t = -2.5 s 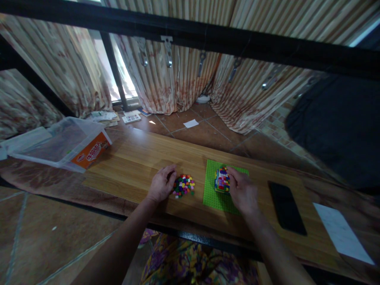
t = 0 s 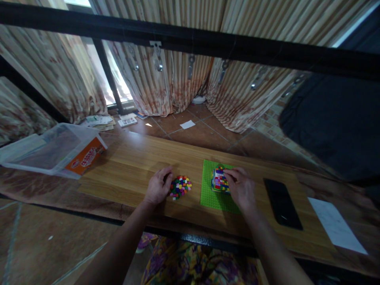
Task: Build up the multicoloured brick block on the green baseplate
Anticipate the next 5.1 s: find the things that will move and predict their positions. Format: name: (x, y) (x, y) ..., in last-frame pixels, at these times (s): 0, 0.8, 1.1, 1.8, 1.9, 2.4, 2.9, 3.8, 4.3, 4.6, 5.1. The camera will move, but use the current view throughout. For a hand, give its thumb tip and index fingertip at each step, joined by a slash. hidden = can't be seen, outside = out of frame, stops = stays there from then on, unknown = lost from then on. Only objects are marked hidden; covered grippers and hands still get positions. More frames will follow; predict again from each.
small yellow brick: hidden hidden hidden hidden (188, 188) (205, 182) (219, 173) hidden hidden hidden hidden
left hand: (172, 175)/(174, 170) (172, 175)/(175, 170) (172, 175)/(175, 170) (172, 175)/(174, 170) (172, 175)/(174, 170) (172, 175)/(174, 170) (171, 175)/(174, 170) (169, 175)/(170, 168) (220, 175)/(215, 173) (218, 175)/(216, 175) (210, 178)/(214, 180)
right hand: (227, 172)/(223, 173) (226, 175)/(221, 175) (227, 176)/(222, 174) (191, 190)/(186, 188) (190, 189)/(186, 188) (211, 185)/(205, 183) (223, 174)/(218, 175) (229, 178)/(227, 176) (229, 173)/(224, 170) stops

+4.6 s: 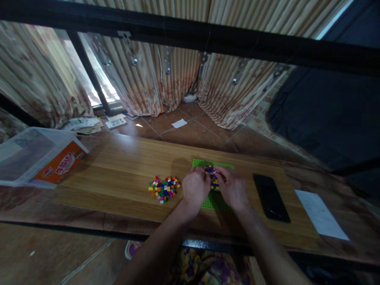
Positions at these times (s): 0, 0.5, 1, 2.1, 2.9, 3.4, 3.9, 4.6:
left hand: (207, 175)/(205, 175) (199, 179)/(203, 180) (197, 180)/(201, 184) (196, 184)/(201, 183) stops
right hand: (218, 173)/(211, 169) (217, 172)/(210, 168) (216, 171)/(211, 164) (217, 174)/(214, 177) (221, 174)/(216, 173) (217, 172)/(213, 173) stops

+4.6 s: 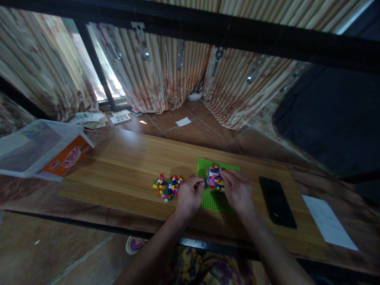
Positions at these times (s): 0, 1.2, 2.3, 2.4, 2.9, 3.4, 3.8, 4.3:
left hand: (202, 183)/(206, 184) (215, 193)/(218, 186) (132, 174)/(134, 169) (134, 175)/(135, 169) (134, 175)/(137, 171) stops
right hand: (224, 176)/(217, 174) (219, 192)/(215, 189) (215, 172)/(210, 174) (214, 172)/(210, 174) (212, 174)/(207, 175) (214, 175)/(207, 174) stops

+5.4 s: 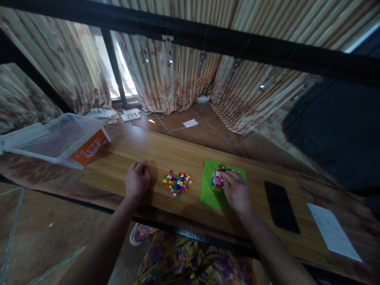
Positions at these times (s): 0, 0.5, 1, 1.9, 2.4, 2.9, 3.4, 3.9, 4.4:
small yellow brick: hidden hidden hidden (190, 181) (198, 183) (222, 174) stops
right hand: (225, 177)/(217, 174) (225, 179)/(217, 174) (225, 179)/(217, 174) (191, 181)/(189, 181) (199, 183)/(195, 183) (225, 173)/(221, 173) stops

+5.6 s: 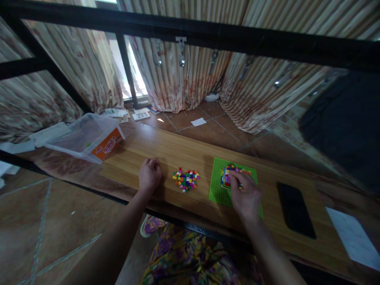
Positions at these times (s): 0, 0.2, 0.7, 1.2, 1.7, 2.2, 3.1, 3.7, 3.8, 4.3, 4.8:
small white brick: hidden hidden hidden (189, 187) (189, 185) (189, 186) (206, 175) (204, 180) (203, 183) (212, 194) (215, 197)
left hand: (157, 164)/(161, 164) (157, 165)/(161, 164) (157, 165)/(161, 164) (157, 165)/(161, 164) (157, 165)/(160, 164) (157, 165)/(161, 164) (157, 165)/(161, 164) (175, 171)/(175, 168) (195, 180)/(194, 179) (215, 196)/(212, 195) (218, 195)/(216, 200)
right hand: (231, 177)/(227, 174) (205, 187)/(200, 186) (184, 192)/(180, 190) (199, 185)/(194, 183) (190, 186)/(188, 189) (190, 186)/(188, 189) (208, 177)/(204, 176) (206, 184)/(204, 183) (207, 185)/(203, 186) (214, 196)/(215, 193) (219, 196)/(215, 196)

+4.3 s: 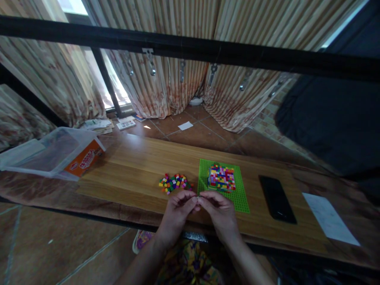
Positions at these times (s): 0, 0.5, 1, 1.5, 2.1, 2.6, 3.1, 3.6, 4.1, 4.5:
small white brick: (197, 198) (201, 200) (217, 174) (218, 173) (217, 173) hidden hidden hidden hidden hidden
small dark green brick: hidden hidden hidden hidden hidden hidden (190, 187) (186, 187) (205, 181) (225, 173)
pile of loose multicoloured bricks: (175, 183) (175, 183) (175, 183) (175, 183) (175, 183) (175, 183) (175, 183) (176, 184) (183, 184) (181, 184)
left hand: (199, 199)/(197, 199) (203, 198)/(202, 203) (181, 195)/(186, 195) (181, 195)/(186, 195) (180, 195)/(184, 193) (173, 195)/(177, 191) (165, 197)/(166, 189) (170, 191)/(172, 181) (182, 181)/(180, 172) (170, 176)/(168, 168)
right hand: (199, 199)/(200, 196) (204, 199)/(201, 199) (221, 173)/(217, 172) (220, 172)/(215, 172) (220, 172)/(215, 175) (223, 175)/(219, 172) (192, 189)/(190, 188) (188, 188)/(184, 188) (208, 183)/(204, 180) (227, 174)/(223, 172)

